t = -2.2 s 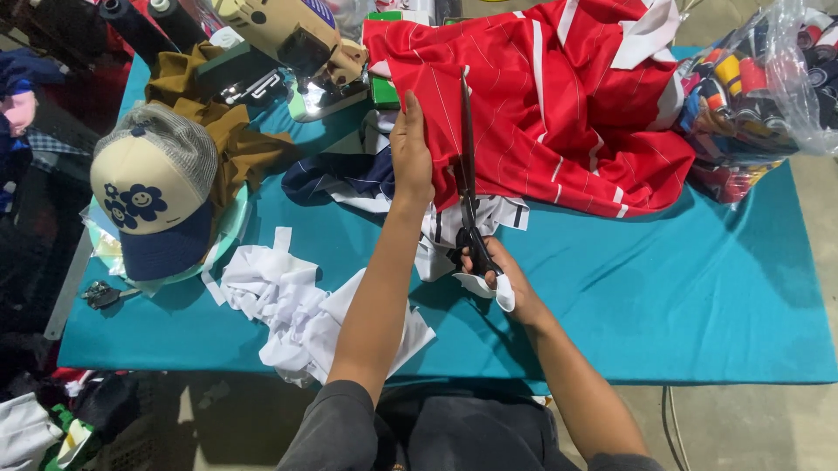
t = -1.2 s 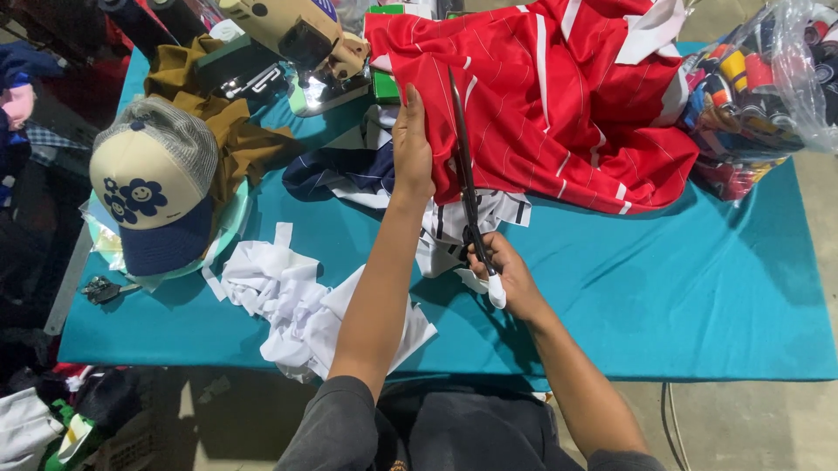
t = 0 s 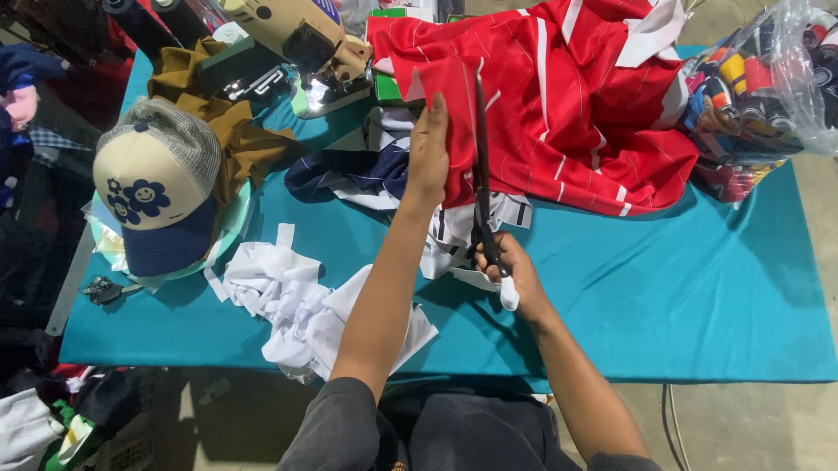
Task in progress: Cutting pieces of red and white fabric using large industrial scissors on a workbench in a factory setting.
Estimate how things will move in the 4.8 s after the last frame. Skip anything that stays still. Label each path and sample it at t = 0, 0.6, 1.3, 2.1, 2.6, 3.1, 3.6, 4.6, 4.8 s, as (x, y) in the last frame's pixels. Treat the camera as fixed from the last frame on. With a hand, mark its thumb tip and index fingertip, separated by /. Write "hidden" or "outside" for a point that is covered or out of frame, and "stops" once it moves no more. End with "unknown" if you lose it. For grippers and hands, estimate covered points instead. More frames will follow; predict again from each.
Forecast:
large black scissors: (482, 196) (489, 193) (486, 192) (505, 189) (505, 188) (504, 188) (505, 190) (570, 293) (569, 294)
left hand: (431, 94)/(454, 101) (449, 105)/(472, 109) (446, 106)/(470, 107) (480, 122)/(502, 140) (480, 122)/(496, 147) (476, 121)/(492, 146) (472, 126)/(489, 149) (482, 143)/(453, 167) (476, 128)/(489, 109)
right hand: (486, 264)/(478, 246) (484, 258)/(481, 245) (481, 255)/(482, 247) (497, 256)/(491, 241) (494, 250)/(493, 240) (492, 248)/(493, 241) (490, 249)/(494, 244) (604, 381)/(561, 354) (605, 383)/(560, 355)

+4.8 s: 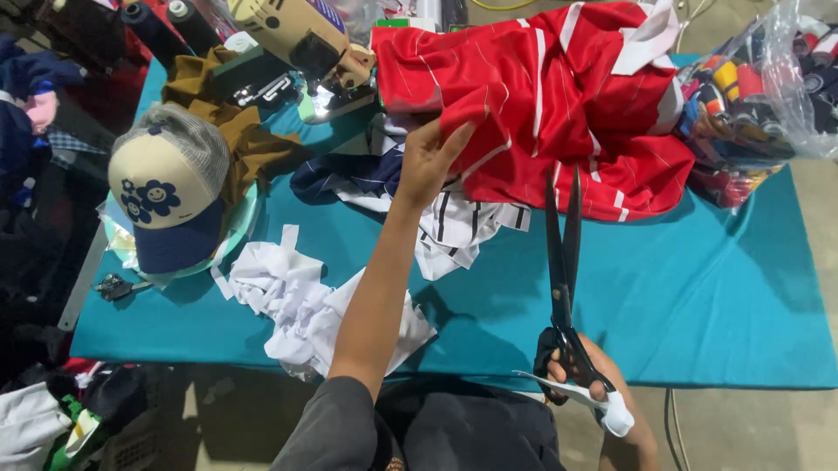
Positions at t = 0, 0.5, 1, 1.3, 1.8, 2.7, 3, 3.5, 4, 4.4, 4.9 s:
large black scissors: (560, 293) (538, 287) (495, 283) (489, 270) (483, 177) (462, 188) stops
left hand: (468, 131)/(481, 113) (448, 130)/(434, 161) (452, 151)/(463, 145) (452, 154)/(462, 140) (445, 113)/(468, 103) (429, 106)/(439, 98) (435, 100)/(445, 105) (423, 107)/(440, 109) (415, 103)/(436, 100) (412, 102)/(433, 96) (412, 103)/(431, 92)
right hand: (593, 379)/(552, 354) (567, 371)/(533, 347) (521, 362)/(490, 336) (512, 347)/(485, 329) (482, 236)/(474, 229) (470, 265)/(466, 242) (475, 259)/(464, 243) (475, 258)/(465, 245) (476, 259)/(467, 245) (470, 259)/(470, 243) (463, 257)/(468, 247)

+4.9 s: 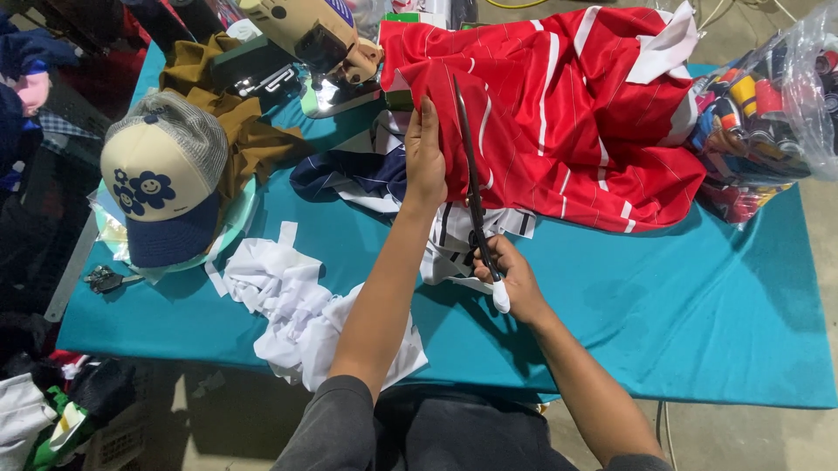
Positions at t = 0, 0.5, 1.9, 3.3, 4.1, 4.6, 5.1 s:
large black scissors: (474, 199) (474, 201) (496, 192) (505, 274) (499, 267) stops
red fabric with white stripes: (555, 116) (557, 114) (567, 115) (553, 117) (541, 133) (583, 104) (549, 123)
left hand: (426, 105)/(446, 94) (425, 107)/(442, 91) (471, 115)/(496, 122) (399, 96)/(418, 95) (458, 189)/(450, 156) (480, 97)/(460, 57) (442, 150)/(432, 138)
right hand: (470, 265)/(474, 254) (467, 265)/(472, 256) (489, 261)/(486, 249) (544, 333)/(545, 294) (561, 244)/(558, 219) (628, 128)/(641, 118) (565, 205)/(563, 192)

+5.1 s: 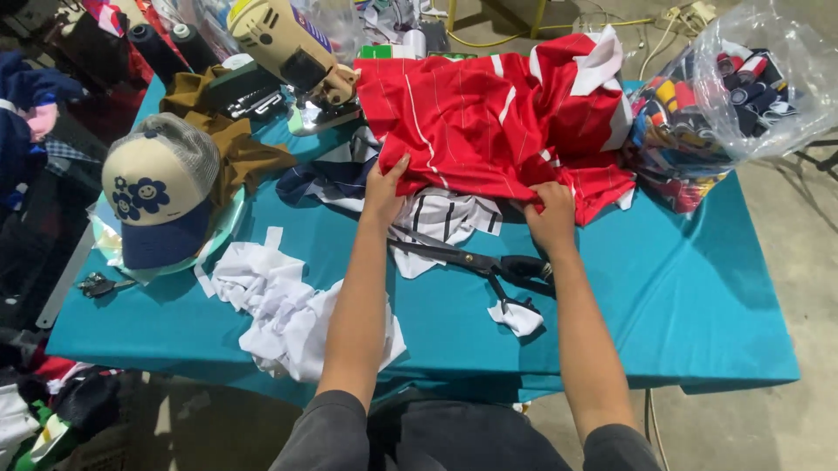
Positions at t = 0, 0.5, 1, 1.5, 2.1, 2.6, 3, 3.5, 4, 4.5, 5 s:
large black scissors: (471, 259) (471, 259) (471, 259) (469, 258) (474, 267) (489, 257) (464, 232) (452, 188) (447, 188) (439, 197) (442, 197)
red fabric with white stripes: (504, 128) (503, 127) (500, 130) (506, 134) (495, 128) (494, 122) (495, 121) stops
left hand: (411, 153)/(403, 146) (404, 146)/(413, 145) (420, 157)/(421, 159) (417, 125)/(421, 120) (421, 135)/(422, 143) (413, 122)/(418, 127) (417, 119)/(428, 121) (431, 116)/(445, 122) (427, 132)/(430, 130) (396, 105)/(414, 126) (391, 110)/(408, 98)
right hand: (528, 203)/(525, 191) (532, 193)/(532, 191) (530, 241)/(536, 214) (513, 305)/(523, 275) (498, 292)/(510, 312) (514, 314)/(495, 309) (488, 278)/(468, 290) (454, 238)/(448, 246) (451, 242)/(441, 247) (439, 254)/(440, 249) (443, 255)/(436, 254)

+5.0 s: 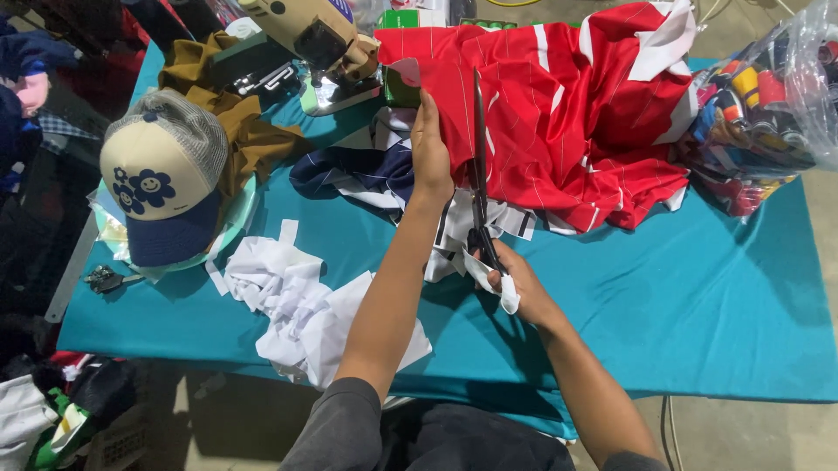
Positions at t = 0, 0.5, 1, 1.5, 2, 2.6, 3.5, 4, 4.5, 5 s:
large black scissors: (479, 201) (480, 203) (481, 203) (481, 202) (484, 203) (492, 194) (491, 195) (510, 259) (564, 256) (547, 276)
left hand: (427, 102)/(446, 85) (423, 108)/(448, 95) (422, 106)/(447, 94) (421, 101)/(450, 90) (437, 100)/(465, 89) (447, 103)/(481, 94) (446, 105)/(479, 96) (424, 116)/(446, 116) (423, 104)/(434, 100) (461, 118)/(453, 118)
right hand: (480, 272)/(468, 263) (474, 267)/(475, 262) (474, 262)/(481, 269) (474, 260)/(482, 269) (472, 265)/(477, 267) (478, 254)/(482, 258) (478, 252)/(486, 266) (525, 320)/(504, 323) (579, 334)/(547, 314) (575, 364)/(535, 351)

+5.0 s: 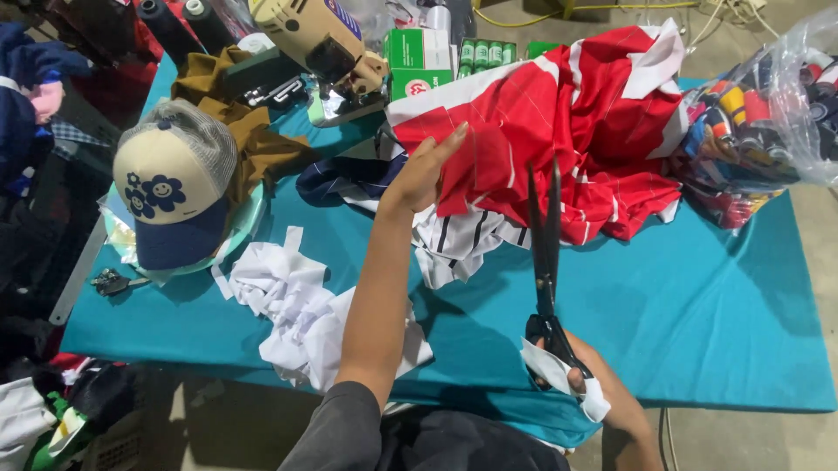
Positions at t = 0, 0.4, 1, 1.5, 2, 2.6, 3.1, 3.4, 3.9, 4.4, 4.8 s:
large black scissors: (545, 281) (508, 272) (489, 214) (466, 212) (489, 205) (491, 203) (489, 203) (489, 202) (489, 203) (488, 217) (534, 212)
left hand: (464, 130)/(455, 130) (462, 141)/(461, 119) (471, 135)/(474, 124) (438, 110)/(443, 119) (481, 132)/(477, 129) (460, 117)/(479, 120) (455, 114)/(475, 126) (451, 117)/(470, 125) (457, 113)/(477, 116) (443, 113)/(460, 114) (411, 108)/(438, 101)
right hand: (572, 366)/(533, 355) (533, 352)/(510, 350) (497, 284)/(486, 278) (484, 271)/(477, 270) (499, 262)/(483, 271) (490, 267)/(490, 264) (486, 262)/(489, 267) (485, 260)/(489, 267) (486, 260)/(490, 267) (501, 266)/(487, 276) (549, 271)/(519, 270)

